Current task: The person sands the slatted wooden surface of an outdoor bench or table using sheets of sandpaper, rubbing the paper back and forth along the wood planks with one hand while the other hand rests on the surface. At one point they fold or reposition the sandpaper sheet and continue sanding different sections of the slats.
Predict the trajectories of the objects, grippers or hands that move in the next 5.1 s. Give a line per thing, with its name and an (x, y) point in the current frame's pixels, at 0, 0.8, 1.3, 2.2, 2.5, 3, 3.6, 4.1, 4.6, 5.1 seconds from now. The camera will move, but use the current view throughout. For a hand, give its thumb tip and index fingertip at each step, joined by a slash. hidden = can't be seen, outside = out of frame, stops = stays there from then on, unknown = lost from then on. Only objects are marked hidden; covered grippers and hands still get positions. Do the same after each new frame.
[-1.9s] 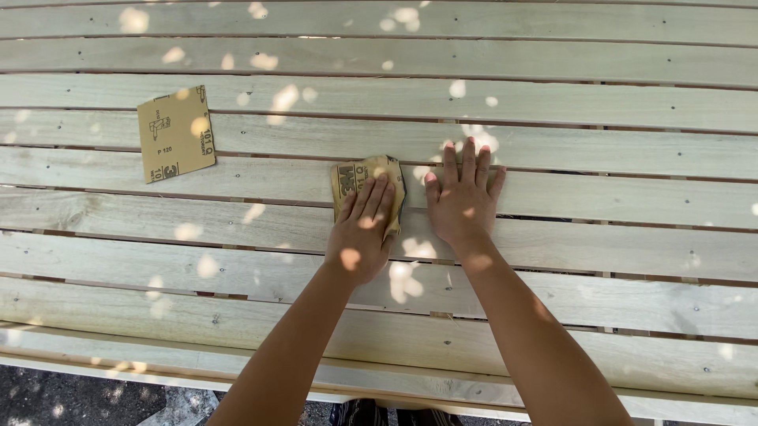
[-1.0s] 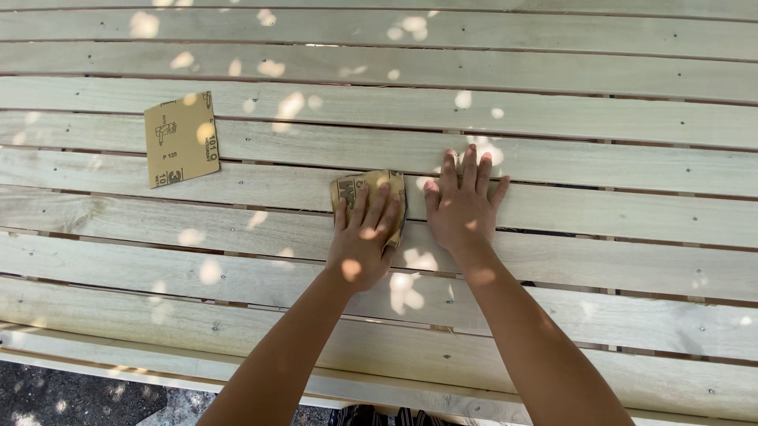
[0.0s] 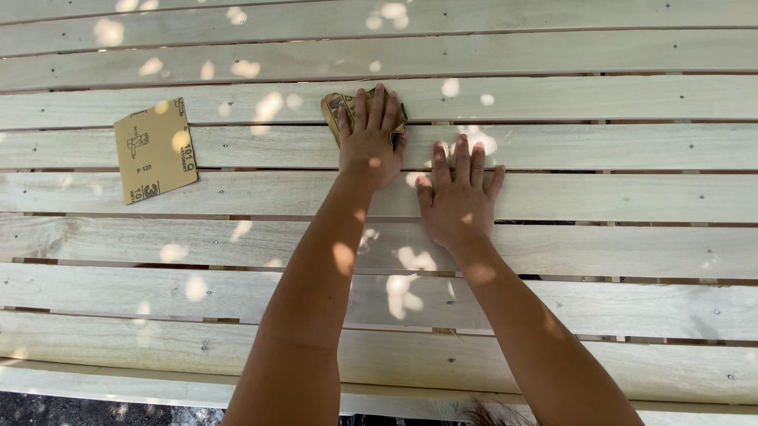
folded tan sandpaper: (364, 117) (346, 123) (357, 153) (384, 186) (394, 166) (357, 170) (326, 216) (318, 147) (327, 186) (331, 239)
left hand: (407, 130)/(393, 88) (392, 142)/(377, 100) (398, 181)/(392, 141) (415, 232)/(418, 179) (426, 202)/(428, 154) (397, 199)/(388, 158) (360, 257)/(356, 207) (363, 171)/(349, 132) (367, 214)/(362, 175) (356, 284)/(366, 236)
right hand: (422, 180)/(439, 144) (424, 171)/(439, 137) (423, 173)/(439, 139) (442, 202)/(455, 164) (445, 196)/(460, 163) (448, 195)/(463, 161) (436, 196)/(461, 159) (390, 212)/(408, 176) (397, 211)/(415, 176) (398, 208)/(413, 171)

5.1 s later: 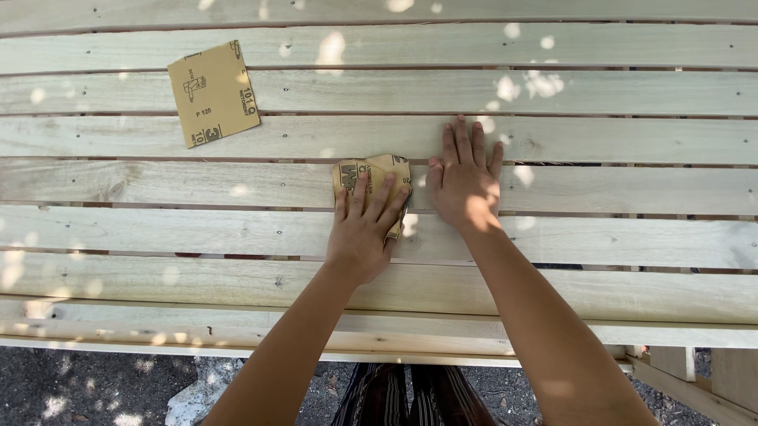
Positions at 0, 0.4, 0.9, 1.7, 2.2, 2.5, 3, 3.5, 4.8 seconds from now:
folded tan sandpaper: (371, 192) (375, 110) (300, 125) (314, 190) (315, 107) (319, 194) (322, 148) (316, 73) (310, 161)
left hand: (395, 236)/(405, 189) (414, 146)/(410, 102) (344, 153)/(330, 112) (343, 220)/(343, 178) (357, 135)/(350, 95) (347, 227)/(353, 185) (355, 180)/(343, 135) (356, 93)/(343, 58) (349, 192)/(345, 152)

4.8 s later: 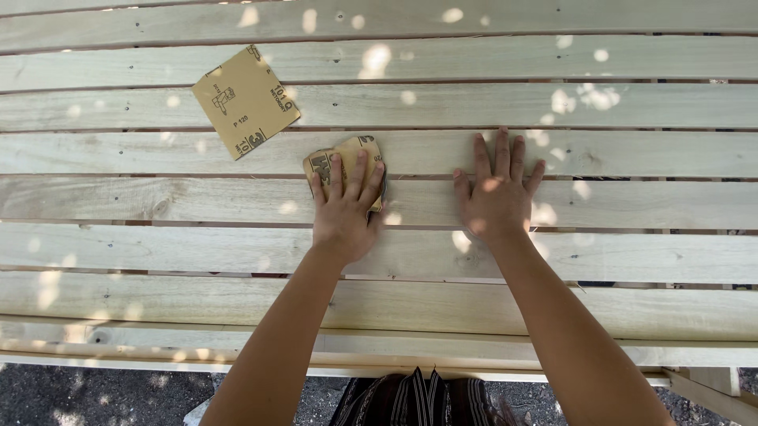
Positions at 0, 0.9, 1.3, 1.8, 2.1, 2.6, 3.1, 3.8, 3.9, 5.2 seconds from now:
folded tan sandpaper: (345, 173) (350, 106) (359, 207) (363, 118) (354, 209) (360, 157) (353, 106) stops
left hand: (384, 203)/(380, 163) (394, 132)/(388, 91) (385, 248)/(398, 202) (399, 154)/(390, 109) (381, 253)/(377, 197) (388, 201)/(385, 148) (397, 132)/(385, 90) (395, 131)/(390, 92) (397, 134)/(390, 95) (396, 127)/(386, 87)

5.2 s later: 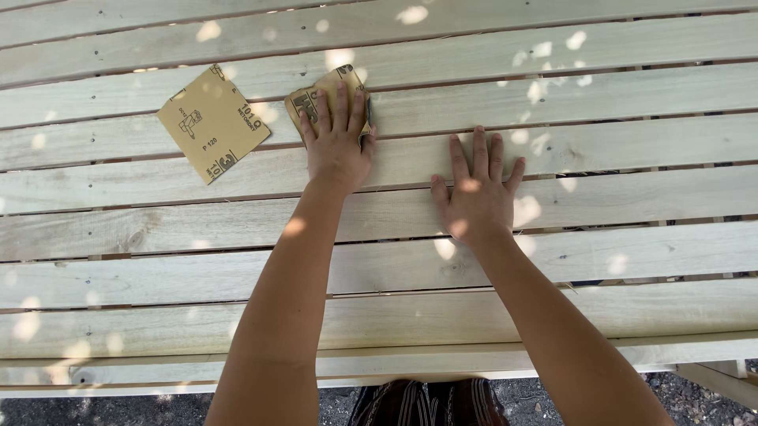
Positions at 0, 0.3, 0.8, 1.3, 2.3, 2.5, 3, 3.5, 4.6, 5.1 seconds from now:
folded tan sandpaper: (330, 105) (345, 207) (336, 112) (342, 148) (333, 97) (350, 205) (333, 101) (336, 160) (343, 172) (328, 105)
left hand: (374, 129)/(361, 89) (376, 252)/(373, 194) (381, 139)/(367, 97) (385, 176)/(377, 133) (376, 124)/(356, 87) (381, 245)/(376, 193) (377, 128)/(363, 88) (369, 203)/(368, 149) (379, 201)/(368, 155) (368, 128)/(349, 88)

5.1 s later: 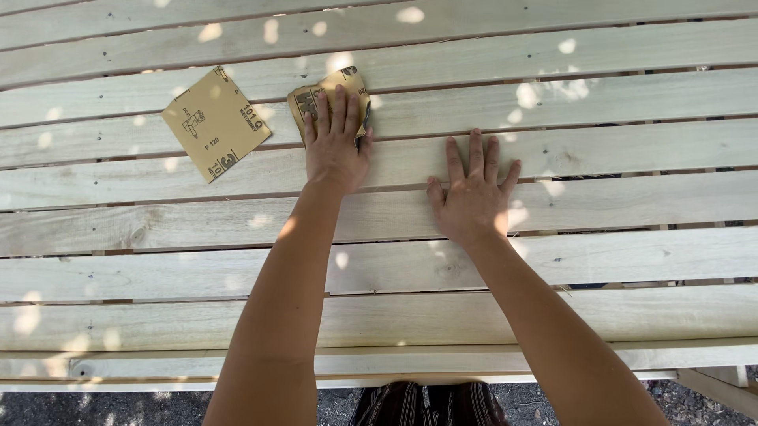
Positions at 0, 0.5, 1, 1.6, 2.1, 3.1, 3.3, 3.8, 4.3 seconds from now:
folded tan sandpaper: (330, 108) (341, 184) (350, 207) (342, 175) (335, 113) (344, 179) (344, 206) (346, 161) (352, 105)
left hand: (369, 131)/(352, 91) (373, 221)/(367, 172) (376, 251)/(372, 196) (377, 207)/(365, 160) (377, 142)/(369, 102) (377, 214)/(371, 166) (378, 240)/(377, 193) (381, 194)/(376, 146) (393, 136)/(387, 93)

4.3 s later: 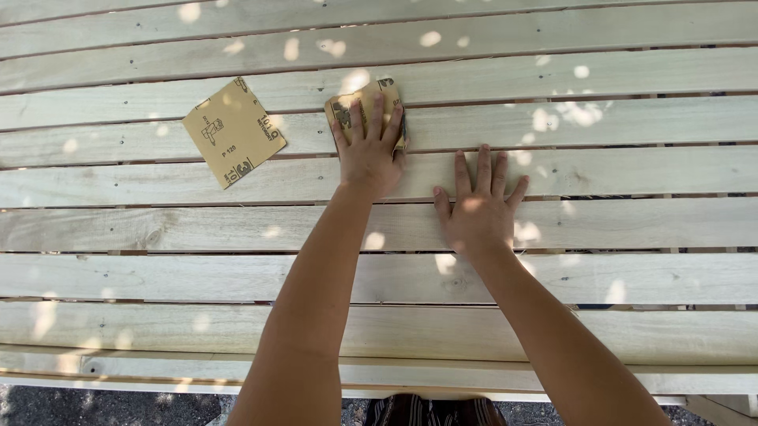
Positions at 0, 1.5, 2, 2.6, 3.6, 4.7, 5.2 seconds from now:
folded tan sandpaper: (366, 117) (370, 124) (380, 213) (378, 245) (380, 152) (417, 229) (422, 203)
left hand: (405, 149)/(400, 106) (408, 155)/(405, 113) (417, 246)/(415, 200) (411, 280)/(411, 226) (423, 180)/(414, 134) (449, 272)/(455, 219) (459, 238)/(461, 186)
right hand: (438, 190)/(463, 152) (433, 191)/(454, 156) (494, 195)/(514, 157) (476, 180)/(501, 142) (473, 183)/(497, 142) (470, 175)/(489, 139) (473, 168)/(486, 137)

